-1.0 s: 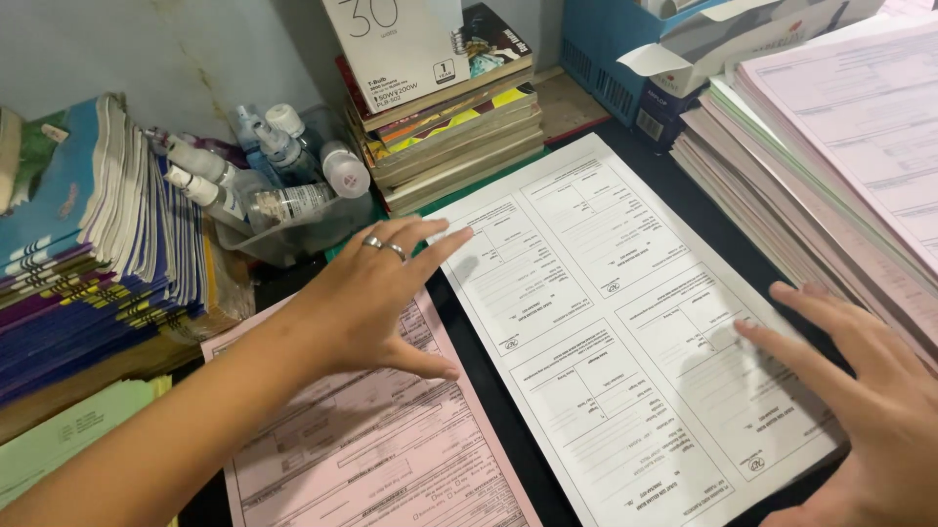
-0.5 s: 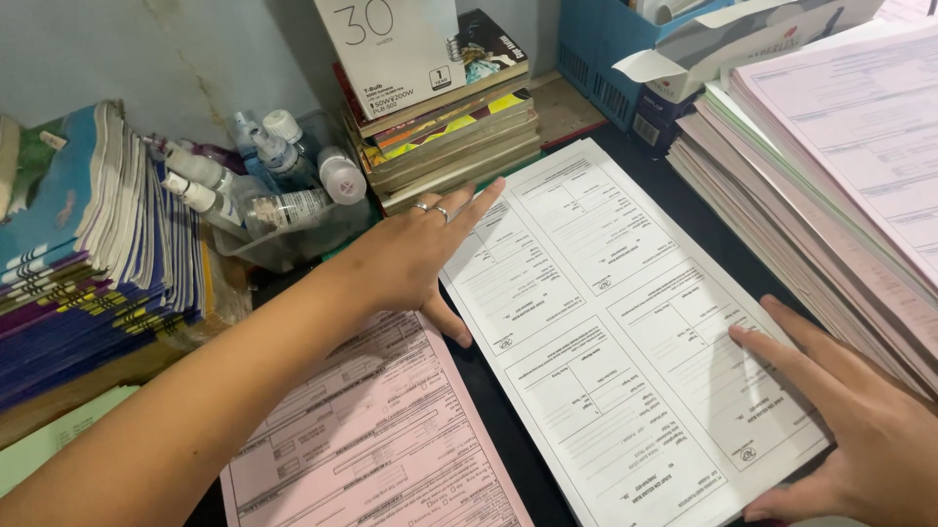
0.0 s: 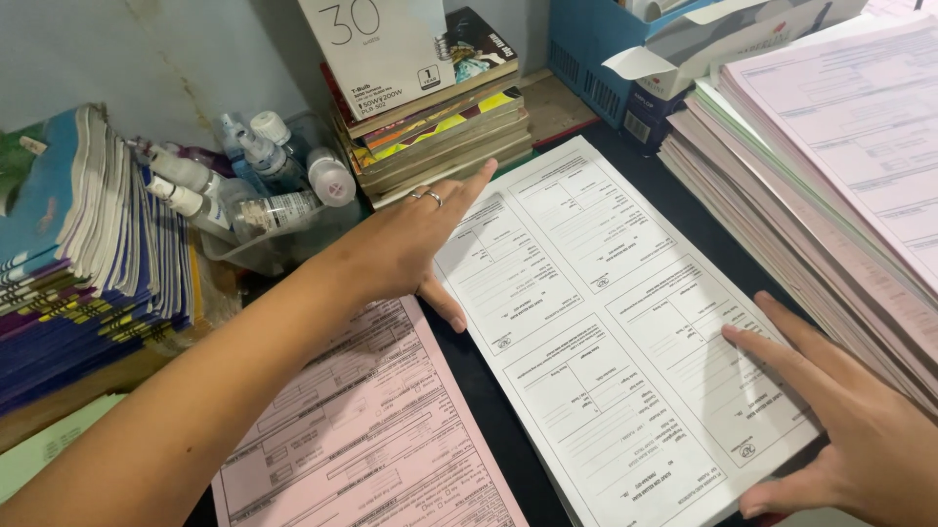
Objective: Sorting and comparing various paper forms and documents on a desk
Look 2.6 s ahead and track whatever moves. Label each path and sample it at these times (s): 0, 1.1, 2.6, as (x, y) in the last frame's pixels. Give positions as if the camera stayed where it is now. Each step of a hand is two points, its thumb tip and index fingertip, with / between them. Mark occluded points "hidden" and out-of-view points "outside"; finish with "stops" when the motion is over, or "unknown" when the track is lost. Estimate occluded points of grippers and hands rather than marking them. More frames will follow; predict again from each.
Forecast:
white printed forms: (613, 322) (624, 349) (624, 349)
pale pink forms with blue patch: (859, 139) (859, 139) (453, 343)
left hand: (458, 338)/(489, 162) (438, 371)/(486, 222) (301, 409)/(356, 371)
right hand: (740, 510)/(730, 327) outside (477, 468)/(456, 310)

